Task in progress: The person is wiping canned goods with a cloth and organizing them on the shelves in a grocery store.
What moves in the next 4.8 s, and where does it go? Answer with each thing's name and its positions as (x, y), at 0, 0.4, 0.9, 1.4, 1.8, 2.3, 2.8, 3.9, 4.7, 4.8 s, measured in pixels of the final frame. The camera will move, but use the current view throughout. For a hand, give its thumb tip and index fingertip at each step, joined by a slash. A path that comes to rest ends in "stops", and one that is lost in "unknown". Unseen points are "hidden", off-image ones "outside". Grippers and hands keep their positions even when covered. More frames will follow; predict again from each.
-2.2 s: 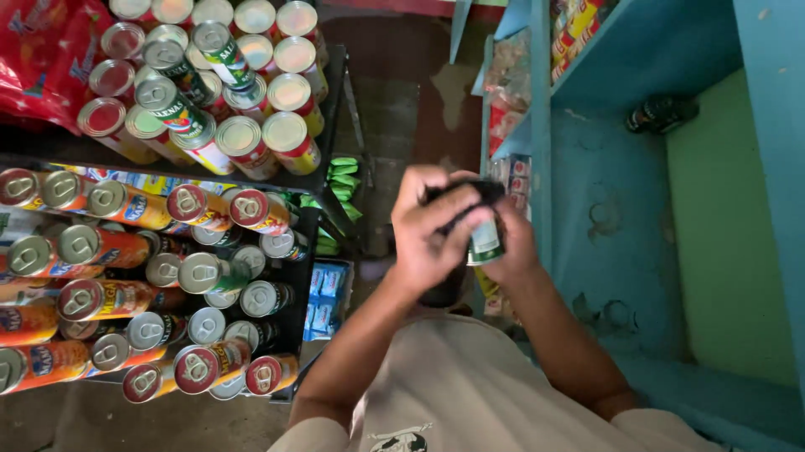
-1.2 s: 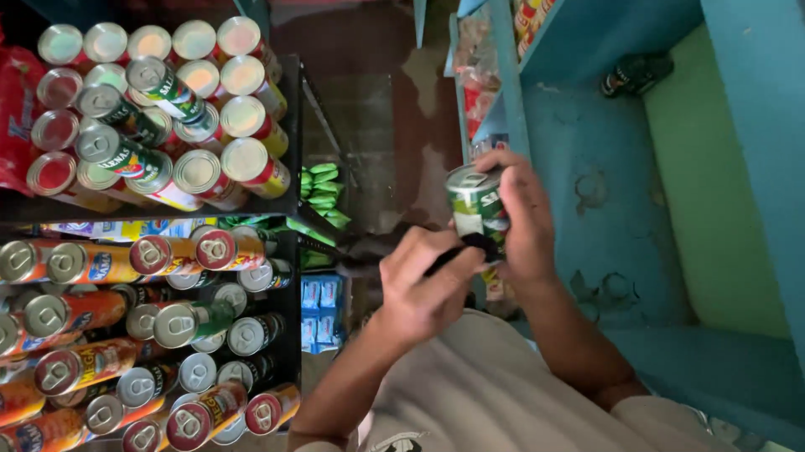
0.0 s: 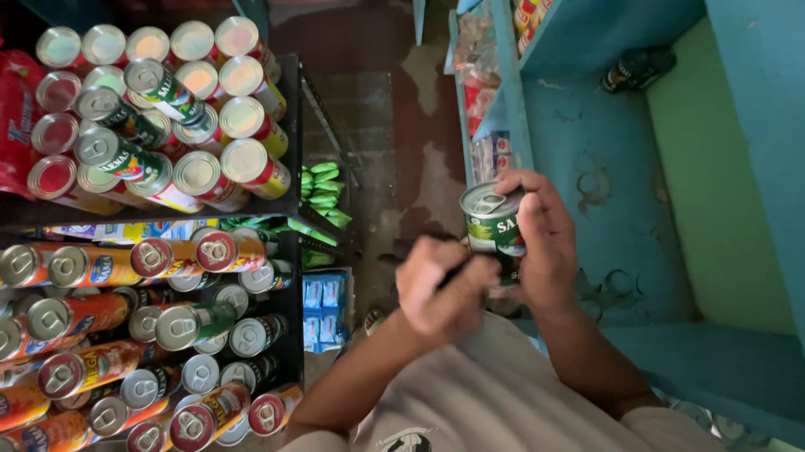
dark wiping cloth: (434, 254) (437, 241) (454, 266) (410, 201) (436, 243) (459, 223) (423, 275) (429, 256) (453, 221) (452, 221)
green sardine can: (494, 226) (493, 228) (473, 220) (461, 246) (477, 244) (489, 226) (482, 220) (469, 248) (484, 186) (486, 184)
left hand: (491, 268)/(494, 260) (495, 266)/(498, 259) (481, 272)/(468, 245) (430, 188)/(425, 175) (453, 247)/(447, 212) (476, 230)/(464, 189) (436, 216)/(442, 175) (452, 210)/(440, 215) (475, 204)/(482, 195) (473, 202)/(475, 191)
right hand: (528, 202)/(500, 193) (531, 200)/(504, 193) (511, 194)/(464, 167) (484, 217)/(457, 202) (489, 213)/(467, 204) (507, 193)/(482, 198) (526, 185)/(476, 190) (475, 210)/(460, 212) (501, 148)/(488, 161) (504, 148)/(493, 161)

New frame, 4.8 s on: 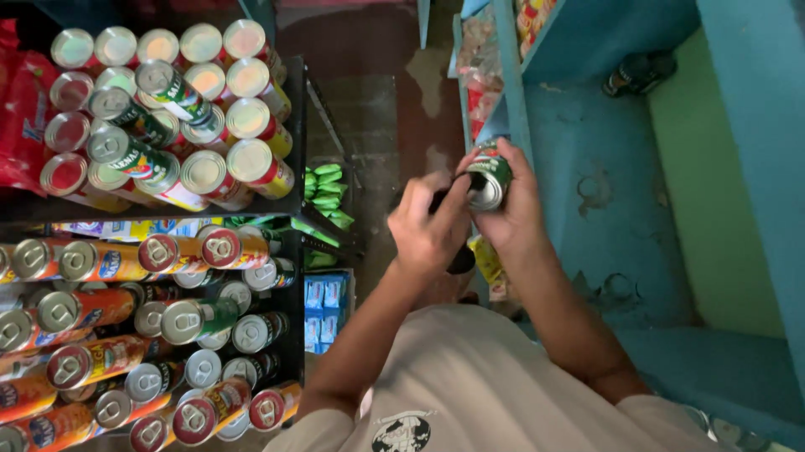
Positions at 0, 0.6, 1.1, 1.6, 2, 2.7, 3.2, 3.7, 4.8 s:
dark wiping cloth: (450, 211) (449, 205) (390, 238) (399, 249) (397, 247) (396, 260) (416, 234) (408, 250) (377, 269)
green sardine can: (485, 178) (484, 194) (487, 198) (501, 187) (502, 181) (498, 188) (484, 183) (448, 223) (382, 231)
left hand: (471, 192)/(473, 181) (471, 191)/(478, 189) (468, 203)/(474, 197) (478, 216)/(483, 213) (490, 213)/(494, 207) (486, 224)/(492, 214) (428, 199)/(421, 188) (433, 186)/(412, 200) (416, 267)/(343, 213)
right hand: (503, 142)/(492, 156) (496, 162)/(485, 173) (499, 164)/(489, 177) (519, 153)/(506, 164) (518, 147)/(503, 160) (510, 154)/(496, 161) (534, 148)/(462, 151) (452, 192)/(452, 181) (398, 251)/(381, 203)

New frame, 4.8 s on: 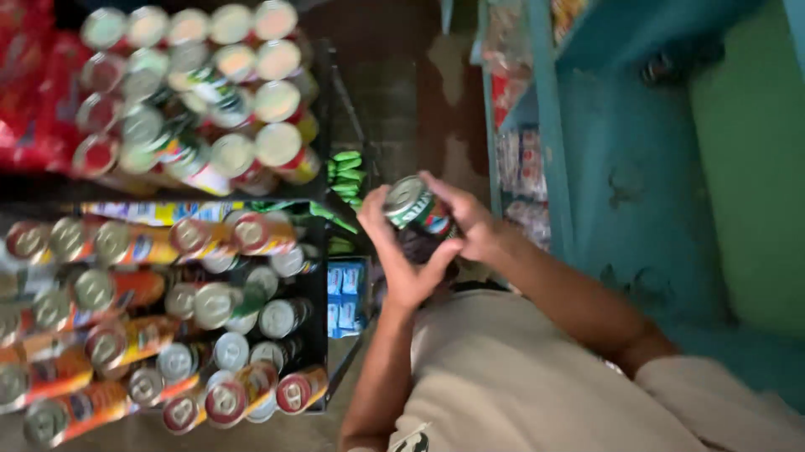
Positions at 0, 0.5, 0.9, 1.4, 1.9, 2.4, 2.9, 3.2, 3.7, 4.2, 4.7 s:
dark wiping cloth: (421, 245) (427, 178) (537, 153) (521, 156) (431, 180) (445, 186) (441, 183) (441, 197) (437, 195) (434, 196) (481, 135)
green sardine can: (418, 211) (512, 179) (571, 156) (584, 116) (656, 94) (651, 77) (640, 69) (642, 72) (642, 83) (657, 48) (657, 48)
left hand: (462, 244)/(388, 188) (438, 152)/(460, 173) (547, 132)/(560, 111) (508, 125)/(525, 131) (432, 153)/(435, 162) (425, 165)/(424, 177) (427, 169)/(423, 179) (427, 173)/(423, 184) (424, 180)/(416, 188) (428, 166)/(406, 164) (482, 153)/(469, 118)
right hand: (435, 231)/(416, 183) (473, 182)/(458, 177) (565, 158)/(546, 151) (607, 113)/(560, 118) (644, 104)/(657, 100) (635, 101)/(645, 102) (618, 99)/(643, 88) (621, 100)/(640, 93) (640, 110)/(645, 105) (601, 96)/(618, 89) (489, 120)/(489, 105)

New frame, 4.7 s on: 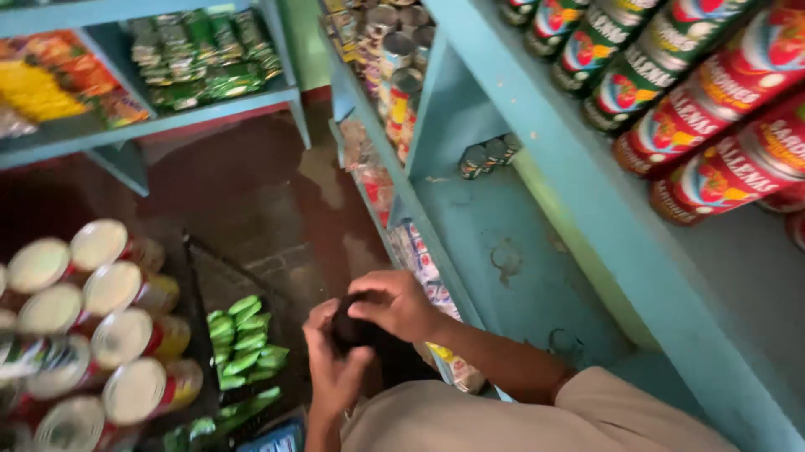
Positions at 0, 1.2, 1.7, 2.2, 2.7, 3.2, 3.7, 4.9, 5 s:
dark wiping cloth: (356, 326) outside (291, 428) (330, 371) (371, 345) (401, 300) (407, 320) (417, 416) (417, 423)
green sardine can: hidden outside (72, 420) (370, 300) (405, 273) (415, 287) (429, 294) (427, 312) (424, 317)
left hand: (363, 343)/(341, 307) (313, 443)/(301, 423) (313, 408)/(289, 391) (363, 349)/(352, 336) (382, 315)/(377, 304) (428, 303)/(410, 272) (420, 320)/(403, 273) (429, 338)/(436, 334) (429, 342)/(435, 331)
right hand: (357, 314)/(351, 300) (6, 392)/outside (122, 399)/(35, 344) (377, 269)/(347, 269) (421, 236)/(384, 234) (434, 249)/(398, 246) (445, 262)/(412, 257) (450, 274)/(405, 269) (446, 274)/(401, 272)

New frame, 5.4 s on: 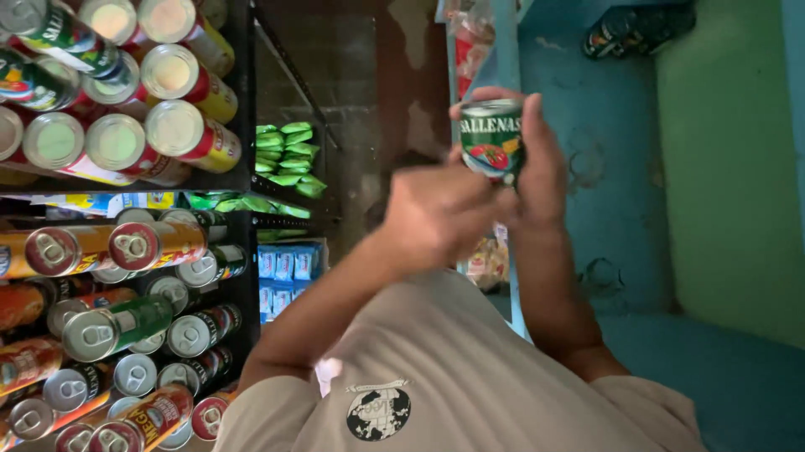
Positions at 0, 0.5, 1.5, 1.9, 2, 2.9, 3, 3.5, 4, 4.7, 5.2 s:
dark wiping cloth: (400, 201) (409, 198) (382, 236) (412, 166) (416, 169) (431, 158) (433, 168) (453, 167) (383, 216) (433, 141) (400, 191)
green sardine can: (492, 142) (481, 168) (439, 188) (459, 172) (468, 155) (462, 181) (460, 187) (500, 162) (437, 174) (439, 184) (471, 160)
left hand: (491, 200)/(511, 186) (411, 146)/(415, 126) (429, 164)/(426, 154) (416, 185)/(408, 147) (437, 197)/(419, 140) (443, 180)/(448, 133) (444, 177)/(447, 142) (461, 183)/(465, 120) (408, 108)/(432, 122) (466, 121)/(455, 114) (473, 162)/(488, 115)
right hand: (536, 107)/(480, 96) (426, 223)/(472, 109) (401, 208)/(420, 155) (445, 207)/(449, 143) (480, 163)/(450, 123) (485, 148)/(444, 121) (483, 158)/(445, 141) (500, 158)/(488, 114) (445, 150)/(443, 137) (459, 145)/(446, 122) (513, 113)/(469, 110)

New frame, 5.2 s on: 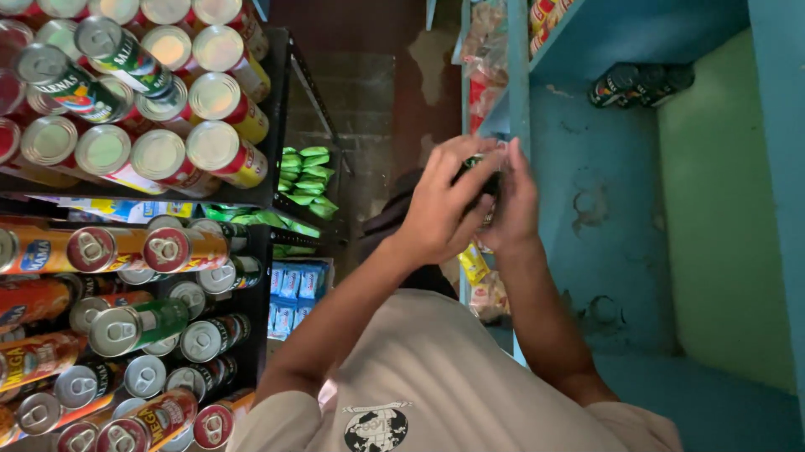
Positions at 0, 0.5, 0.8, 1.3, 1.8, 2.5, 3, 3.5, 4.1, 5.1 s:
dark wiping cloth: (421, 213) (438, 215) (458, 210) (427, 217) (387, 231) (344, 252) (353, 254) (372, 268) (425, 218) (404, 247)
green sardine can: (484, 188) (507, 176) (509, 160) (503, 165) (487, 173) (480, 177) (471, 184) (453, 198) (459, 241) (493, 220)
left hand: (491, 192)/(508, 151) (481, 177)/(495, 154) (504, 201)/(492, 141) (492, 187)/(476, 166) (460, 209)/(463, 200) (440, 207)/(452, 200) (430, 208)/(444, 198) (401, 199)/(396, 187) (444, 215)/(433, 211) (445, 212)/(462, 205)
right hand: (527, 147)/(486, 142) (491, 181)/(518, 146) (530, 144)/(503, 136) (537, 142)/(501, 139) (516, 151)/(492, 149) (503, 167)/(482, 163) (494, 167)/(469, 166) (479, 177)/(452, 167) (484, 177)/(456, 167) (552, 207)/(510, 190)

